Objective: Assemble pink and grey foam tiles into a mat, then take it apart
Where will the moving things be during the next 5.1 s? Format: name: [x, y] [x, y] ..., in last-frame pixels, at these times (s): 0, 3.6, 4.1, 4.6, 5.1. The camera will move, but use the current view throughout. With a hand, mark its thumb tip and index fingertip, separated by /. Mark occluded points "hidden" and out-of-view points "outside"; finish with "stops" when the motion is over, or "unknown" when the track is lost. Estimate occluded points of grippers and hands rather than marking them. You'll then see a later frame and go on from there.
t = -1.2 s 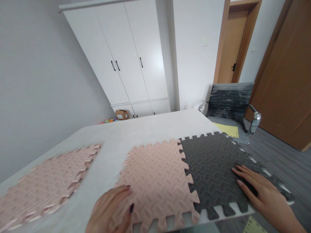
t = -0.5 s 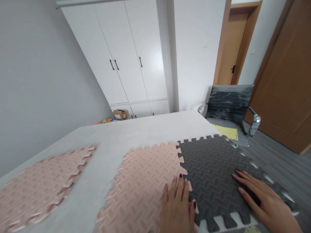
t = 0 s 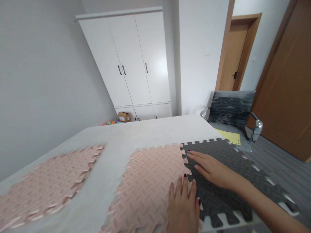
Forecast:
pink foam tile: [54, 179] [201, 131] [195, 130] stops
left hand: [194, 200]/[196, 182] [182, 139]/[180, 137] [182, 144]/[180, 140] [185, 145]/[182, 141] [184, 143]/[182, 142]

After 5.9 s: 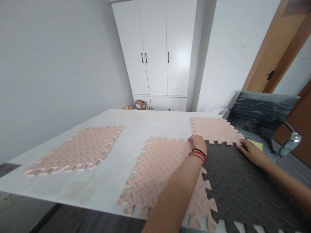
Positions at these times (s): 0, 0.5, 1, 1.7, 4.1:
left hand: [200, 140]/[198, 139] [202, 139]/[200, 138] [213, 148]/[211, 142] [213, 147]/[211, 142] unknown
right hand: [238, 146]/[240, 140] [239, 144]/[238, 142] [238, 143]/[236, 144] [230, 148]/[222, 142] [236, 143]/[235, 143]

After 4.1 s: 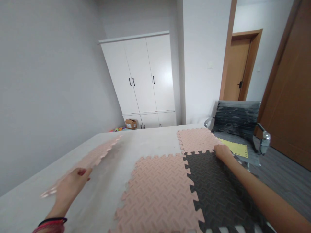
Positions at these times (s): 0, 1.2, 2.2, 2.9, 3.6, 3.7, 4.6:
right hand: [216, 150]/[216, 150] [198, 146]/[198, 144] [183, 149]/[182, 148] [179, 152]/[180, 149] [164, 159]/[161, 155] [162, 159]/[160, 158] [167, 157]/[165, 153]

